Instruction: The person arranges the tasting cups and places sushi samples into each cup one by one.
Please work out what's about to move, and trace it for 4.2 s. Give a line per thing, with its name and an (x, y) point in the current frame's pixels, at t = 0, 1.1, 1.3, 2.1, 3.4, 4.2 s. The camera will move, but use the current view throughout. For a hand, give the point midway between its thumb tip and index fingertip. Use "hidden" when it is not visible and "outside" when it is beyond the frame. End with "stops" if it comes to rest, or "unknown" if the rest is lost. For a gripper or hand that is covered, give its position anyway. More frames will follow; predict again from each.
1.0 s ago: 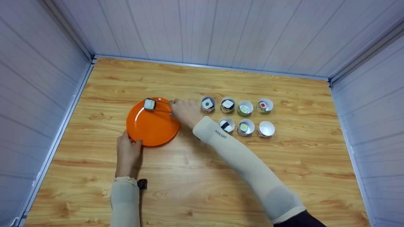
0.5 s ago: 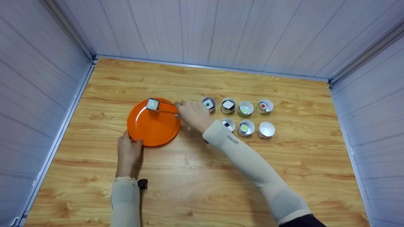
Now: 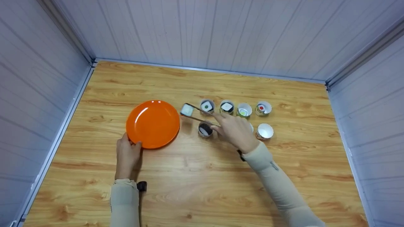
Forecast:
metal tongs: (201, 116) (280, 141) (279, 142) (253, 128) (170, 133) (167, 133)
white sushi piece with black wrap: (187, 110) (267, 130) stops
right hand: (209, 119) (283, 149) (282, 150) (260, 138) (179, 139) (176, 140)

